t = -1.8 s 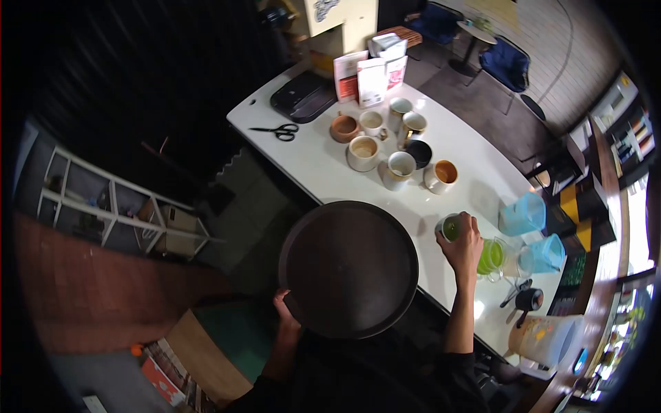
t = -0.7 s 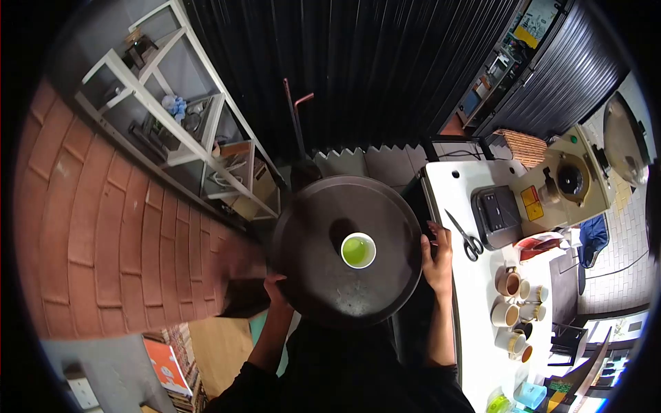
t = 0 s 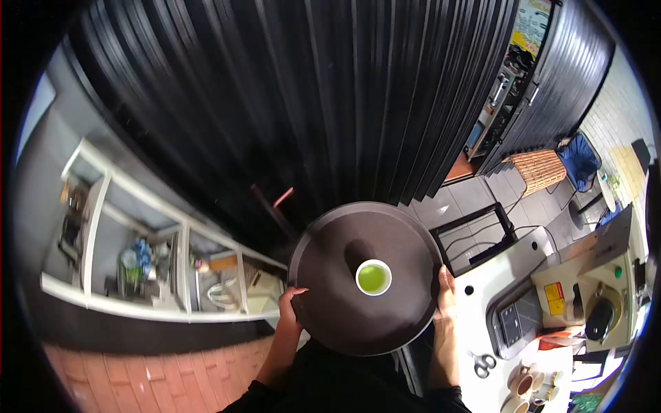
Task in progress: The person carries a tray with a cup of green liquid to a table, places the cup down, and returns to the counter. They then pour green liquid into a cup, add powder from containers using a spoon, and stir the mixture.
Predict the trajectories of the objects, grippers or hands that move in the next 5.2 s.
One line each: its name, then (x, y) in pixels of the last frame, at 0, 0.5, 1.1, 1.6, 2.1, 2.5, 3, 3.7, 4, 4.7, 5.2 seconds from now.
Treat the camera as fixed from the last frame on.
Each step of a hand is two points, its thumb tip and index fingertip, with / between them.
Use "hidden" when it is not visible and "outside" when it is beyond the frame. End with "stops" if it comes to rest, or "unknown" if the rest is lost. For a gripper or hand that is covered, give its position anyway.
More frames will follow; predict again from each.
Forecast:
round dark brown tray: (365, 279) (439, 192) (499, 173) (546, 182) (579, 211) (601, 230) (620, 265) (630, 314) hidden hidden hidden
small green cup with white interior: (373, 277) (446, 188) (505, 166) (551, 177) (584, 207) (607, 227) (626, 263) hidden hidden hidden hidden
left hand: (300, 286)/(308, 281) (387, 160)/(394, 165) (474, 137)/(477, 142) (527, 149)/(530, 154) (576, 184)/(576, 190) (604, 210)/(603, 216) (620, 246)/(619, 253) (635, 296)/(634, 302) unknown
right hand: (443, 265)/(439, 262) (495, 220)/(489, 229) (527, 214)/(521, 224) (564, 216)/(560, 216) (583, 243)/(579, 246) (603, 256)/(598, 264) (623, 287)/(621, 287) unknown

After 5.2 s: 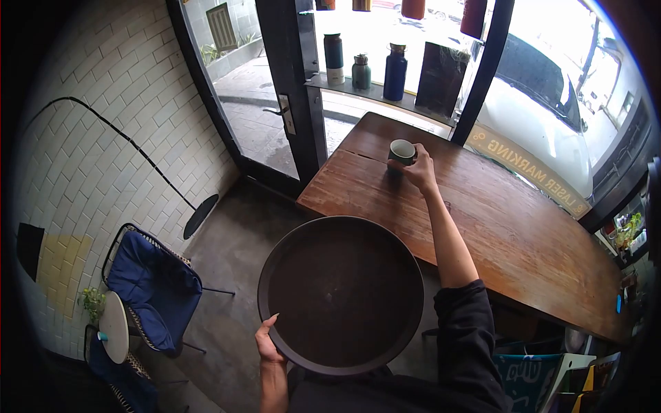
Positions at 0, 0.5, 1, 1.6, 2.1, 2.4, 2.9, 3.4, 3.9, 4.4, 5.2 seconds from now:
round dark brown tray: (341, 295) (332, 315) outside outside hidden hidden hidden hidden hidden hidden hidden
left hand: (269, 314)/(284, 306) (262, 307)/(274, 304) (351, 371)/(357, 382) outside unknown
right hand: (389, 160)/(407, 146) (430, 272)/(429, 268) outside unknown

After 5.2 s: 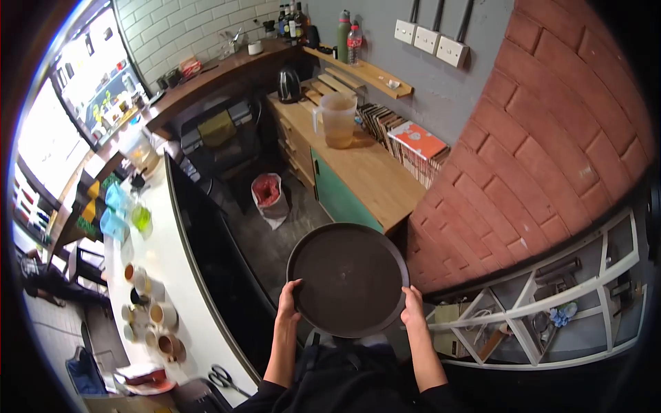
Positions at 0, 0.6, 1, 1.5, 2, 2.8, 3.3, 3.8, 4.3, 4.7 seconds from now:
round dark brown tray: (347, 280) (344, 208) (349, 186) (373, 177) stops
left hand: (297, 280)/(303, 278) (309, 208)/(308, 202) (319, 184)/(317, 185) (340, 172)/(338, 175) (333, 168)/(336, 170) (271, 144)/(277, 146) (286, 120)/(293, 126) (311, 105)/(316, 106) (319, 105)/(316, 117) (318, 104)/(315, 114)
right hand: (402, 286)/(404, 282) (390, 216)/(394, 217) (390, 210)/(390, 211) (389, 213)/(402, 216) (358, 178)/(360, 180) (317, 126)/(319, 129) (313, 120)/(316, 123) (340, 124)/(341, 127) (361, 107)/(365, 110) (359, 107)/(361, 108)

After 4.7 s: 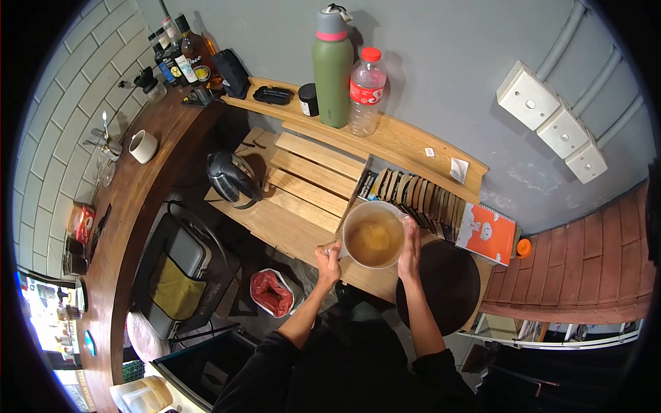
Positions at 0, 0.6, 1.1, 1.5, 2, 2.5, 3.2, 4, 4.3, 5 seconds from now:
left hand: (335, 240)/(336, 254) (306, 255)/(308, 250) (223, 391)/(224, 385) outside outside outside outside outside outside outside
right hand: (413, 226)/(405, 214) (414, 231)/(415, 224) (216, 369)/(225, 369) outside outside outside outside outside outside outside

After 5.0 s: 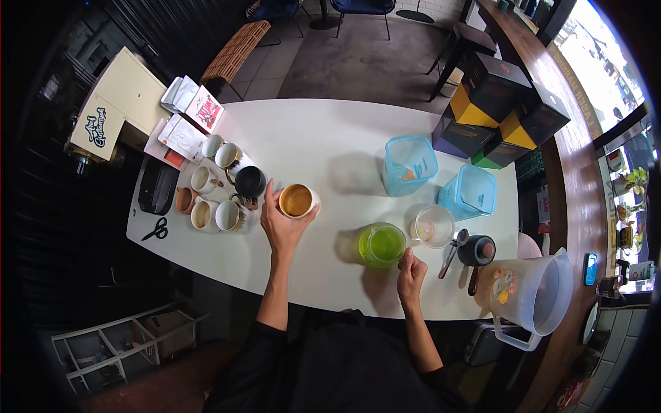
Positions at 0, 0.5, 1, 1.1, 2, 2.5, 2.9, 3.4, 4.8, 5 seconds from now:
white mug with brown interior: (297, 201) (324, 221) (328, 223) (328, 222) (333, 212) (350, 200) (357, 194) stops
long metal spoon: (471, 205) (471, 205) (471, 205) (471, 205) (471, 205) (471, 203) (477, 193) (484, 190) (487, 199) (487, 199)
left hand: (315, 205)/(272, 178) (340, 228)/(306, 193) (338, 239)/(309, 201) (332, 235)/(303, 201) (346, 224)/(324, 188) (364, 212)/(349, 175) (374, 207)/(360, 170) stops
right hand: (410, 246)/(406, 268) (410, 247)/(406, 266) (409, 246)/(405, 266) (409, 245)/(405, 266) (428, 257)/(431, 261) (487, 202)/(490, 222) (494, 193)/(495, 203) (504, 187)/(501, 189) (525, 201)/(512, 206) (527, 203)/(513, 208)

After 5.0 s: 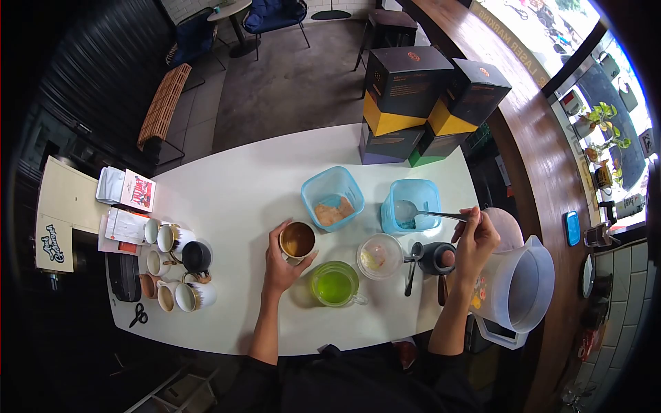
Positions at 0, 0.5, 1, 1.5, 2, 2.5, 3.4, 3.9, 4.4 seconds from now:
white mug with brown interior: (297, 241) (297, 240) (298, 240) (296, 241) (285, 253) (287, 260) stops
long metal spoon: (429, 213) (430, 213) (433, 211) (439, 211) (434, 212) (329, 249) (323, 250) (439, 217) (418, 219)
left hand: (316, 250)/(289, 220) (316, 250)/(289, 221) (316, 250)/(289, 220) (314, 251)/(286, 219) (304, 262)/(270, 230) (304, 270)/(277, 239) (306, 273)/(276, 239) stops
right hand: (477, 205)/(462, 212) (482, 210)/(466, 216) (486, 212)/(470, 216) (494, 220)/(478, 221) (501, 224)/(481, 225) (393, 236)/(380, 239) (378, 251)/(375, 248) (486, 229)/(477, 224) (438, 205)/(437, 209)

